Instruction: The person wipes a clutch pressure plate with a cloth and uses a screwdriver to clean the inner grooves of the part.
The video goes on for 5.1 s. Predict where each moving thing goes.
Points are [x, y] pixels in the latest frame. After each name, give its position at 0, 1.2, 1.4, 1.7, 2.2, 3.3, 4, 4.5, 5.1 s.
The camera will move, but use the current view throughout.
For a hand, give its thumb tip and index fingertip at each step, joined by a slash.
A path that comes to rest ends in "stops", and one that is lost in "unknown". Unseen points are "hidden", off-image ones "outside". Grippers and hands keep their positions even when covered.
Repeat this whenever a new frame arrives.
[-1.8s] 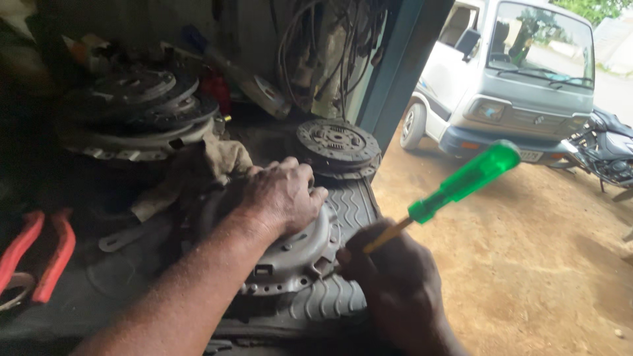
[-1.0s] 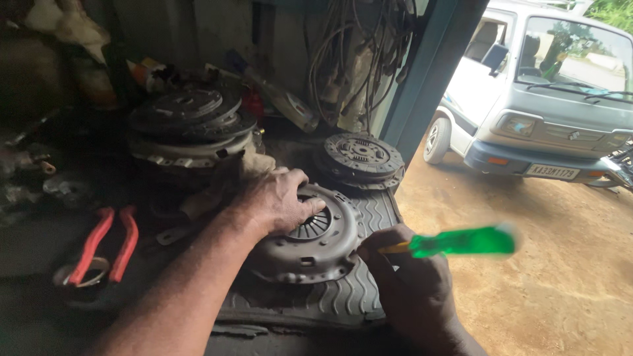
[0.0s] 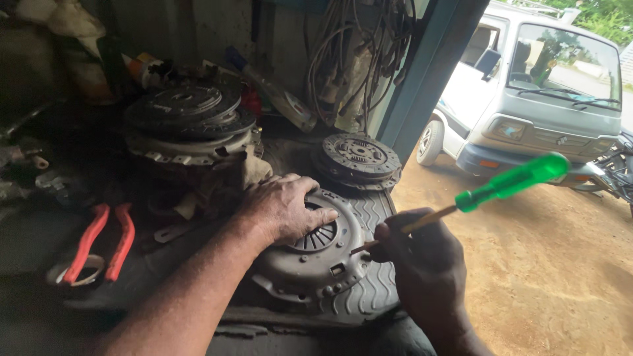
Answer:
grey metal clutch pressure plate: [310, 239] [312, 244] [314, 242] [308, 241] [310, 240] [317, 253] [327, 235] [316, 241] [316, 245]
green-handled screwdriver: [461, 205] [433, 186] [430, 187] [433, 191] [424, 207] [412, 260] [331, 320] [210, 338] [458, 286]
left hand: [335, 216]/[312, 184] [336, 216]/[315, 184] [335, 216]/[314, 184] [333, 215]/[312, 184] [317, 210]/[308, 181] [330, 214]/[327, 199] [315, 209]/[318, 199] [311, 211]/[313, 194] [317, 206]/[313, 191]
right hand: [385, 231]/[389, 230] [366, 209]/[372, 210] [365, 223]/[368, 221] [371, 212]/[368, 221] [345, 235]/[355, 238] [307, 271]/[303, 248] [256, 292]/[260, 288] [245, 335]/[241, 327] [346, 271]/[344, 251]

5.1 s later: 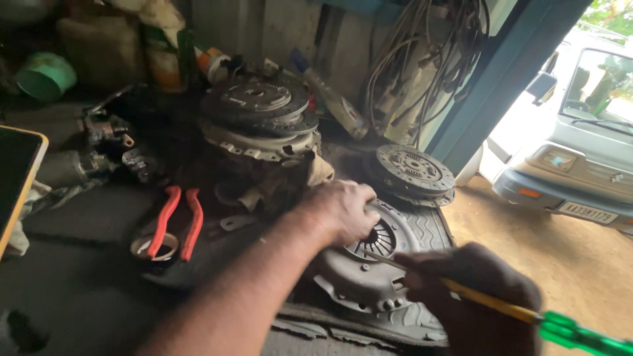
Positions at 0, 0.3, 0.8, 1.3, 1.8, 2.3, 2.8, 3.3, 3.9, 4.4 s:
grey metal clutch pressure plate: [368, 251] [364, 248] [363, 247] [361, 245] [355, 243] stops
green-handled screwdriver: [539, 319] [552, 323] [486, 300] [456, 287] [442, 277] [440, 315] [419, 283] [409, 277] [448, 200] [450, 184]
left hand: [376, 213]/[370, 197] [373, 209]/[370, 192] [371, 186]/[375, 179] [368, 170]/[371, 179] [360, 162]/[364, 175] [354, 155]/[361, 176] [354, 152]/[362, 174] stops
right hand: [408, 283]/[408, 263] [438, 288]/[448, 288] [391, 274]/[403, 270] [378, 275]/[368, 254] [361, 262]/[355, 250] [360, 284]/[352, 263] [351, 262]/[349, 243] [334, 245]/[337, 235] [376, 201]/[385, 198] [381, 194]/[385, 192]

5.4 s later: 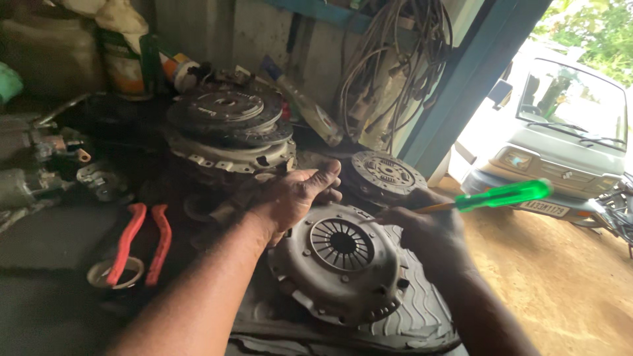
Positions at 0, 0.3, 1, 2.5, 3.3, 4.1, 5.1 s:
green-handled screwdriver: [458, 205] [449, 197] [454, 190] [416, 204] [389, 208] [371, 222] [438, 328]
right hand: [385, 216]/[386, 215] [379, 205]/[382, 204] [391, 200]/[397, 199] [352, 213]/[358, 211] [326, 217]/[337, 215] [312, 227]/[315, 213] [346, 292]/[347, 280]

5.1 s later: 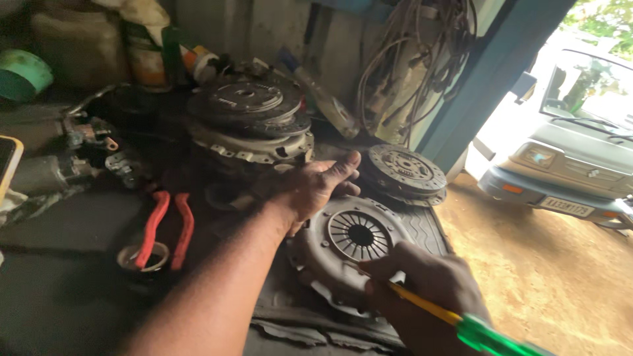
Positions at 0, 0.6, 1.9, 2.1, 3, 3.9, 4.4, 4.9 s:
green-handled screwdriver: [460, 322] [530, 324] [515, 301] [512, 282] [543, 301] [533, 321] [508, 304] [493, 350]
left hand: [353, 156]/[355, 177] [356, 158]/[355, 182] [365, 162]/[363, 179] [364, 162]/[361, 184] [358, 161]/[358, 181] stops
right hand: [367, 284]/[367, 272] [430, 288]/[437, 288] [399, 281]/[399, 269] [402, 269]/[409, 266] [436, 285]/[437, 276] [426, 289]/[438, 290] [420, 271]/[428, 270] [396, 301]/[408, 298]

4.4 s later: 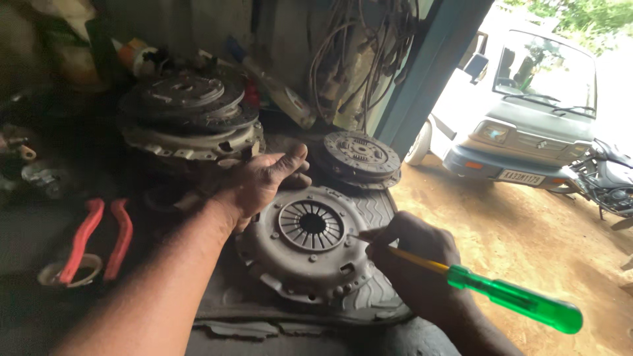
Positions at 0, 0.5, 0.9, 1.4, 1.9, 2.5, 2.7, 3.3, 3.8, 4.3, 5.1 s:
grey metal clutch pressure plate: [308, 239] [308, 237] [307, 238] [306, 241] [302, 227] [303, 227] [301, 226] [302, 183] [295, 197] [287, 203] [283, 202]
green-handled screwdriver: [451, 273] [437, 319] [475, 309] [384, 341] [408, 320] [417, 295] [440, 290] [448, 297] [427, 310] [407, 321] [375, 331]
left hand: [300, 150]/[308, 173] [301, 146]/[308, 167] [304, 152]/[307, 172] [321, 176]/[300, 183] [278, 81]/[280, 111] [281, 115]/[289, 131] [290, 125]/[296, 152] [273, 110]/[284, 112] [243, 125]/[257, 124] [246, 146]/[259, 146] [240, 148]/[255, 155]
right hand: [371, 250]/[378, 249] [347, 282]/[358, 278] [378, 266]/[384, 269] [341, 277]/[346, 263] [362, 262]/[361, 250] [392, 233]/[395, 224] [403, 216]/[403, 193] [417, 223]/[435, 187] [383, 245]/[390, 228] [341, 276]/[343, 252] [312, 279]/[299, 253]

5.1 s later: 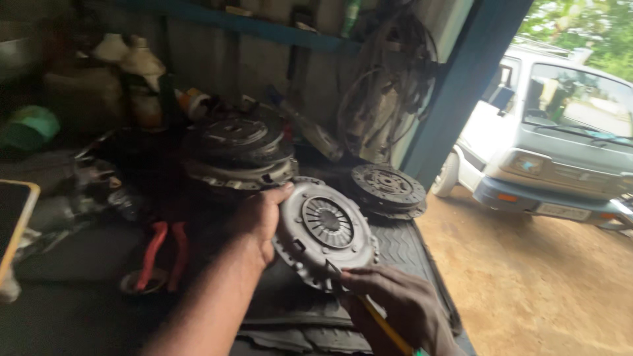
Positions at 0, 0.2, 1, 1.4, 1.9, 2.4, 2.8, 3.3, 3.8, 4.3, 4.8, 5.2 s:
grey metal clutch pressure plate: [323, 230] [325, 232] [325, 228] [326, 229] [326, 230] [326, 228] [325, 226] [320, 227] [321, 229] [329, 233] [330, 230] [346, 231]
green-handled screwdriver: [409, 349] [402, 347] [403, 317] [400, 319] [400, 319] [377, 309] [372, 299] [353, 255] [352, 257] [430, 214] [429, 202] [445, 217]
left hand: [289, 183]/[300, 189] [292, 183]/[302, 186] [292, 184]/[302, 193] [293, 183]/[300, 191] [294, 185]/[301, 192] [287, 181]/[297, 186] [279, 175]/[286, 187] [276, 175]/[291, 189] [284, 178]/[294, 187] [301, 185]/[296, 198] [299, 179]/[309, 180] [314, 173]/[323, 173]
right hand: [351, 299]/[341, 274] [350, 296]/[342, 272] [342, 273]/[335, 255] [334, 274]/[329, 258] [337, 277]/[334, 262] [329, 266]/[324, 250] [318, 257]/[315, 242] [308, 228]/[302, 215] [306, 222]/[304, 211] [374, 202]/[367, 202] [372, 192]/[366, 191] [410, 189]/[398, 194]

